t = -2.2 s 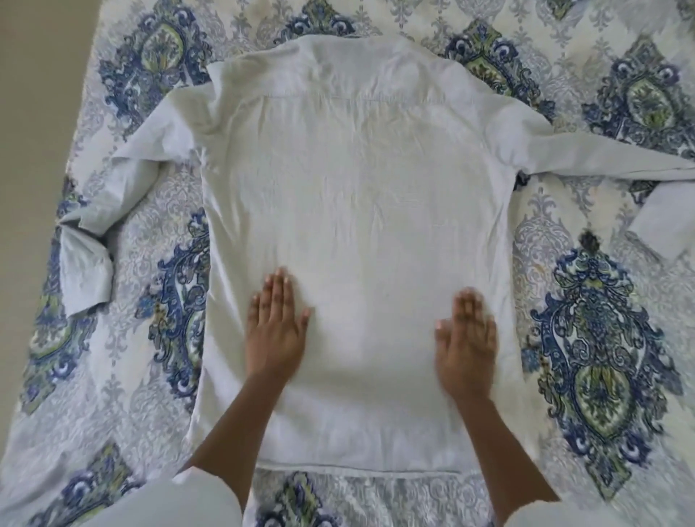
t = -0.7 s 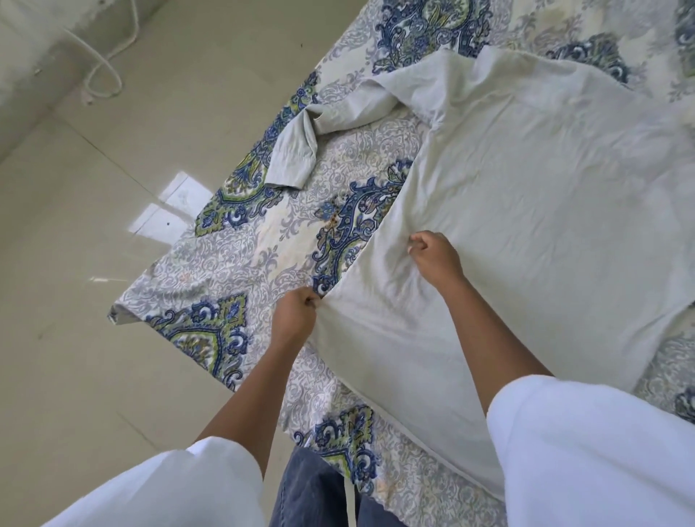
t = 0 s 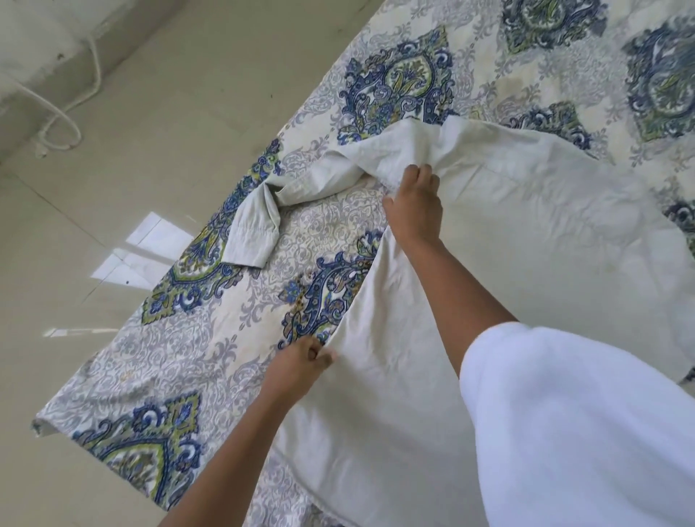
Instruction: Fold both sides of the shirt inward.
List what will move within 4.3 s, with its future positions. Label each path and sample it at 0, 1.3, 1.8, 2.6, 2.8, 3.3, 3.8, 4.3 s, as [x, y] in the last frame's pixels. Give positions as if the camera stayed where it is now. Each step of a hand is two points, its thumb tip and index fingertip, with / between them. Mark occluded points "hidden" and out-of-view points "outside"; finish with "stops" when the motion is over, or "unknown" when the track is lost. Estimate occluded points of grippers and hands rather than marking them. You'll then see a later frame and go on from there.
white long-sleeved shirt: [516, 299] [510, 305] [517, 313] [545, 370] [542, 374] [513, 340] [500, 323] [513, 316]
left hand: [335, 350]/[318, 354] [271, 196]/[268, 198] [392, 202]/[389, 157] [639, 249]/[636, 263] [679, 257]/[687, 254] [443, 247]/[455, 211] [432, 227]/[445, 215] [439, 209]/[440, 205]
right hand: [391, 196]/[410, 180] [369, 196]/[368, 177] [457, 149]/[464, 130] outside outside [658, 350]/[653, 330] [599, 286]/[588, 293] outside

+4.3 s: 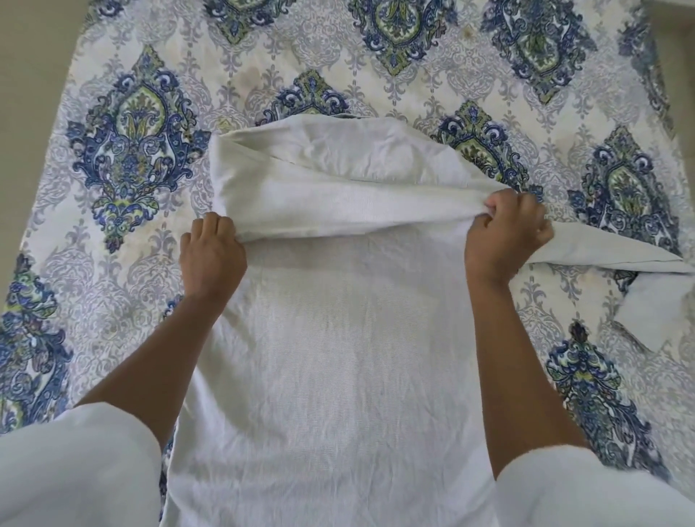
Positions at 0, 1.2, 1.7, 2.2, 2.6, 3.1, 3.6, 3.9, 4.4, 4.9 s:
white long-sleeved shirt: [347, 304] [328, 326] [347, 323] [364, 314] [365, 329] [360, 345] [376, 339] [376, 342] [381, 335] [383, 320]
left hand: [224, 243]/[223, 238] [198, 324]/[193, 329] [233, 407]/[237, 391] [245, 437]/[251, 397] outside/[222, 510] outside outside outside [255, 467]/[243, 473] [256, 377]/[251, 384]
right hand: [493, 220]/[489, 207] [234, 172]/[248, 159] [294, 152]/[291, 144] [284, 256]/[300, 258] [277, 328]/[276, 330] [284, 446]/[278, 445] [313, 480]/[309, 496] [297, 511]/outside [295, 455]/[297, 459] [304, 342]/[308, 349]

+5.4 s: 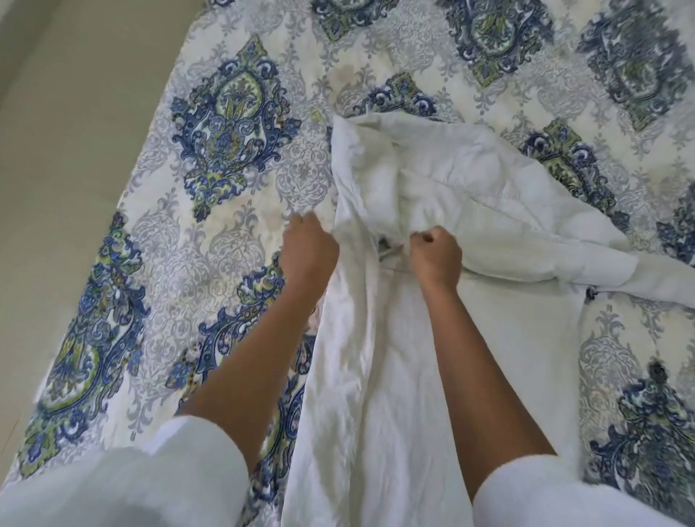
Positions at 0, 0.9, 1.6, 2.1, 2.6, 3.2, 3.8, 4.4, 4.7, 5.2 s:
white long-sleeved shirt: [456, 315] [450, 307] [447, 303] [449, 298] [458, 306] [457, 317] [451, 342] [456, 323] stops
left hand: [318, 234]/[311, 222] [369, 145]/[392, 135] [355, 142]/[350, 142] [341, 218]/[339, 221] [333, 319]/[319, 304] [306, 467]/[285, 428] outside [347, 503]/[346, 452] [335, 466]/[329, 417] [320, 478]/[307, 429]
right hand: [415, 233]/[415, 248] [528, 195]/[532, 181] [423, 141]/[420, 145] [349, 205]/[345, 182] [330, 263]/[336, 238] [340, 385]/[350, 348] outside [325, 358]/[344, 320] [333, 335]/[341, 298] [369, 367]/[373, 331]

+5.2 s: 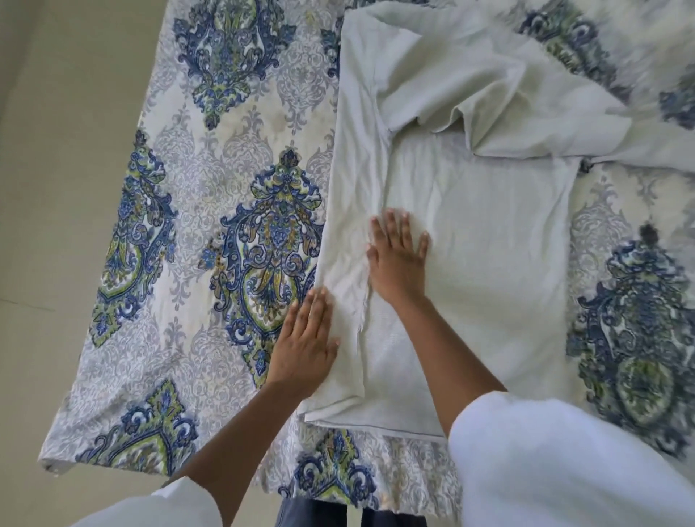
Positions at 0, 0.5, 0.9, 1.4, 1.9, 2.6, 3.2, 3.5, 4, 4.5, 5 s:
white long-sleeved shirt: [451, 196] [451, 196] [452, 202] [464, 184] [485, 180] [465, 191] [445, 180] [447, 186] [444, 204] [448, 195] [448, 195]
left hand: [333, 336]/[321, 303] [476, 236]/[470, 230] [517, 156]/[521, 154] [556, 84]/[552, 115] [480, 156]/[489, 162] [333, 341]/[328, 340] [320, 392]/[323, 379] [313, 367]/[300, 351] [349, 165]/[350, 158] [383, 85]/[378, 49] [381, 50]/[372, 18]
right hand: [371, 246]/[374, 216] [527, 247]/[515, 237] [584, 152]/[593, 137] [613, 98]/[624, 104] [473, 189]/[462, 179] [417, 199]/[382, 201] [403, 228]/[407, 225] [397, 224]/[402, 224] [402, 168]/[405, 168] [371, 151]/[380, 137] [372, 150]/[384, 131]

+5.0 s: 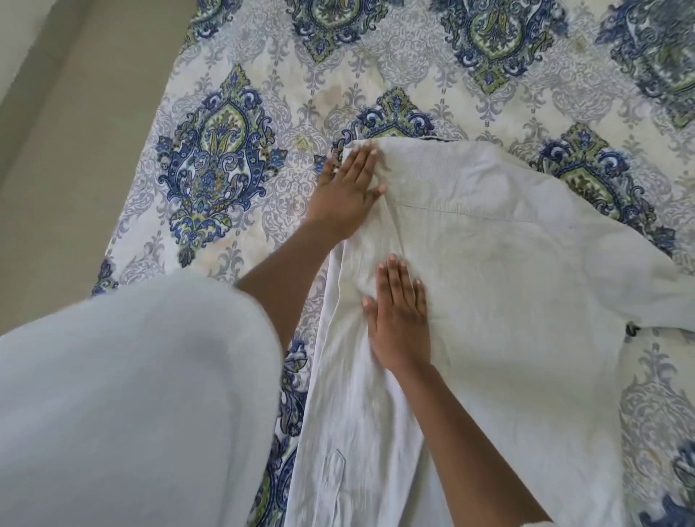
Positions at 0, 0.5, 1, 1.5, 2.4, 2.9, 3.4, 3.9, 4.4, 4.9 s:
white long-sleeved shirt: [467, 353] [467, 353] [467, 353] [516, 321] [445, 332] [444, 355] [444, 373] [431, 376] [464, 432] [458, 438]
left hand: [382, 186]/[372, 149] [372, 244]/[362, 207] [543, 364]/[538, 352] [636, 297]/[643, 262] [472, 291]/[479, 291] [453, 405]/[463, 407] [442, 477]/[454, 482] [489, 456]/[491, 404] outside outside
right hand: [371, 296]/[386, 268] [363, 330]/[379, 299] [605, 435]/[624, 411] [608, 424]/[604, 395] outside/[468, 519] outside outside outside/[483, 508] outside outside

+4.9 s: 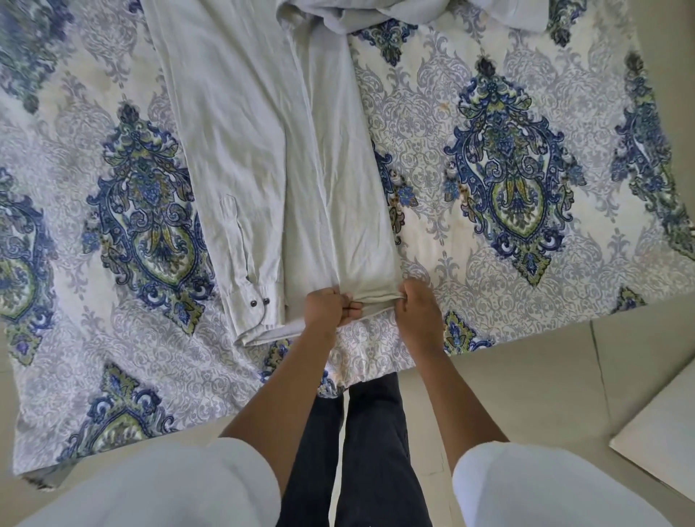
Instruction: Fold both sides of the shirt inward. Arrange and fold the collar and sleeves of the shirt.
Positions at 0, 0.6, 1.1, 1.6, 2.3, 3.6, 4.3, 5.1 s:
white long-sleeved shirt: [271, 103] [267, 98] [267, 102] [267, 102] [267, 102] [260, 71] stops
left hand: [349, 300]/[354, 298] [356, 256]/[343, 233] [370, 260]/[368, 228] [364, 237]/[362, 205] [321, 126]/[316, 92] outside outside outside
right hand: [405, 298]/[401, 295] [394, 255]/[390, 249] [318, 93]/[315, 63] [287, 60]/[281, 32] [349, 187]/[362, 161] outside outside outside

